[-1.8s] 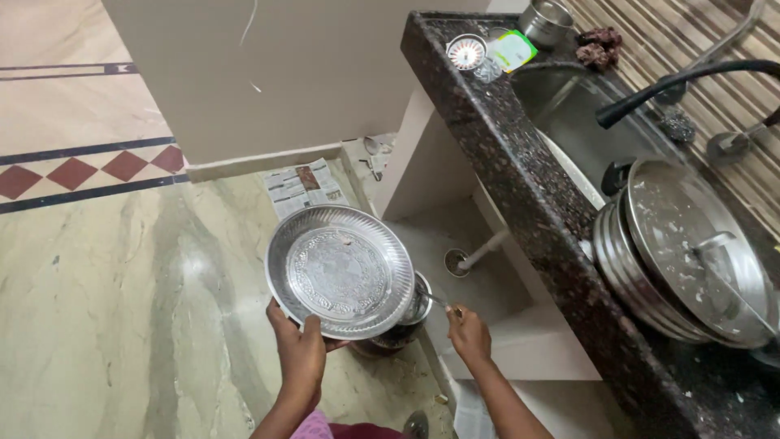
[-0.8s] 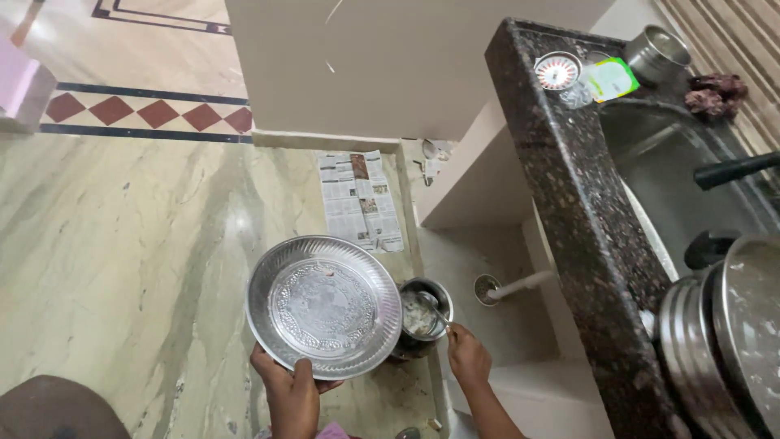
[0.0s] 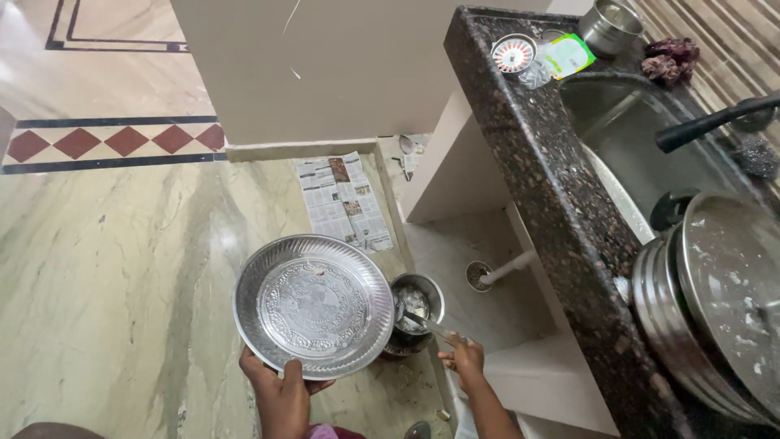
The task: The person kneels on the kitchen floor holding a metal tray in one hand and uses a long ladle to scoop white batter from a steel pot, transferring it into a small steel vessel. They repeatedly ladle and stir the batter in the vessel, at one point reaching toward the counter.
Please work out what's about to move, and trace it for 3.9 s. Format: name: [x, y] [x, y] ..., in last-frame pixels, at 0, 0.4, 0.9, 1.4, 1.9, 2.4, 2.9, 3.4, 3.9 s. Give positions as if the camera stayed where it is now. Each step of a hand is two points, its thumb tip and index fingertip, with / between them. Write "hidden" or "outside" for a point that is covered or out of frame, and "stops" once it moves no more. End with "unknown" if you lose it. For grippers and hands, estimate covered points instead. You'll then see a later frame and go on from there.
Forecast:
long steel ladle: [434, 328] [430, 329] [441, 329] [444, 318] [436, 328] [432, 342] [425, 356] [430, 354] [432, 347]
left hand: [296, 361]/[254, 334] [297, 359]/[257, 333] [300, 354]/[261, 329] [298, 351]/[259, 328] [288, 352]/[248, 326] [286, 350]/[249, 321] [286, 343]/[250, 316] [291, 344]/[257, 316] [294, 345]/[258, 318]
right hand: [452, 333]/[450, 338] [460, 343]/[459, 348] [467, 345]/[465, 348] [459, 330]/[459, 334] [455, 336]/[455, 340] [465, 369]/[459, 372] [454, 392]/[443, 392] [457, 391]/[447, 387] [458, 382]/[455, 382]

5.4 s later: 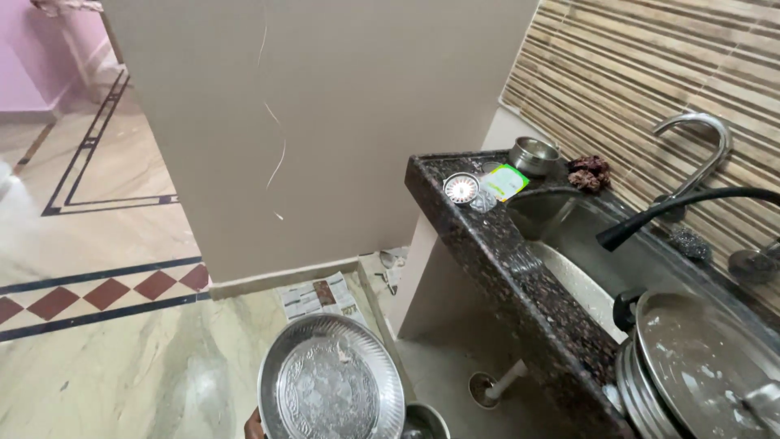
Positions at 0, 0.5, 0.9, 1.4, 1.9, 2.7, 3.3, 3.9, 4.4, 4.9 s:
round embossed metal tray: hidden [325, 436] outside outside outside outside stops

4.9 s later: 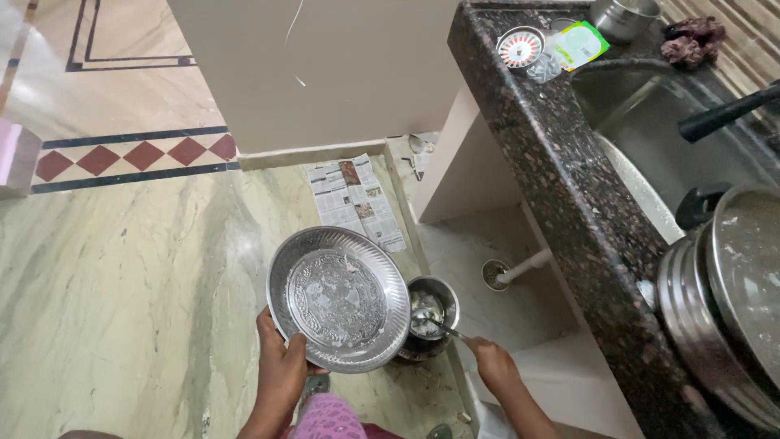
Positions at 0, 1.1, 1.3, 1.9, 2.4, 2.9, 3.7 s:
long steel ladle: [448, 329] [450, 339] [447, 337] [444, 338] [445, 321] [436, 331] [435, 340]
right hand: [479, 351]/[468, 339] [482, 354]/[469, 347] [482, 352]/[469, 346] [466, 354]/[463, 351] [463, 347]/[455, 331] [459, 373]/[449, 351] [464, 381]/[452, 360]

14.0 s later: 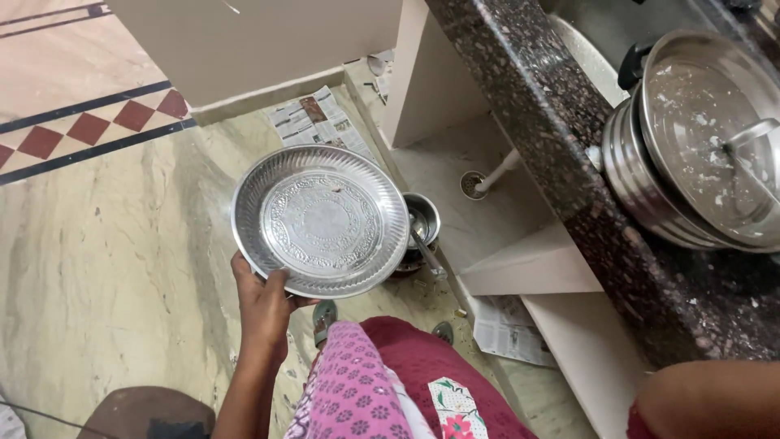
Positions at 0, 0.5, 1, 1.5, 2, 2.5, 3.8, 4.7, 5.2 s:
round embossed metal tray: [321, 222] [332, 233] [338, 244] [323, 246] [295, 263] [303, 253] [288, 254] stops
long steel ladle: [424, 250] [424, 250] [431, 229] [429, 246] [419, 235] [431, 236] [425, 241] stops
left hand: [283, 271]/[260, 242] [284, 276]/[272, 247] [286, 278]/[280, 257] [273, 283]/[265, 262] [246, 299]/[240, 284] [254, 291]/[249, 276] [241, 292]/[236, 275] [241, 286]/[239, 271] [242, 285]/[238, 269]

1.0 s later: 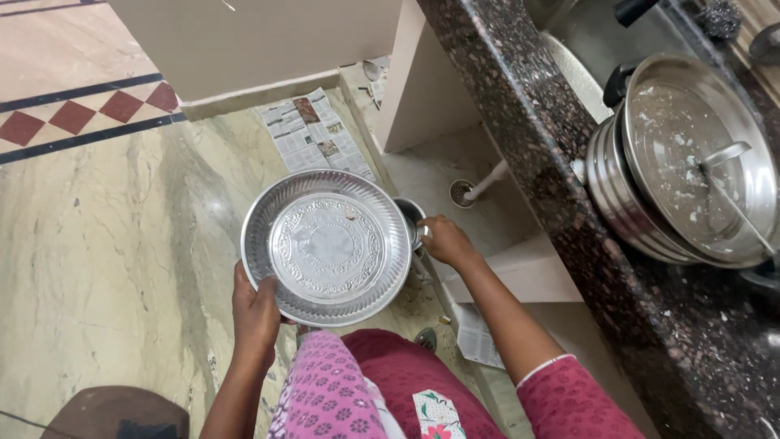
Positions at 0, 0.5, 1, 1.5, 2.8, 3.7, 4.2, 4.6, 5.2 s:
round embossed metal tray: [325, 248] [309, 249] [279, 263] [288, 254] [273, 253] [274, 249] stops
long steel ladle: [418, 240] [413, 256] [405, 244] [416, 246] [410, 250] [410, 254] [410, 253] [411, 248] [409, 235]
left hand: [269, 278]/[265, 256] [255, 282]/[249, 260] [226, 297]/[219, 280] [234, 289]/[231, 272] [220, 288]/[216, 271] [221, 282]/[220, 266] stops
right hand: [422, 240]/[420, 226] [423, 278]/[442, 264] [407, 288]/[415, 253] [429, 267]/[426, 261] [435, 264]/[430, 267] [437, 271]/[430, 273] [433, 271]/[428, 273] [431, 262]/[431, 264] [426, 236]/[428, 233]

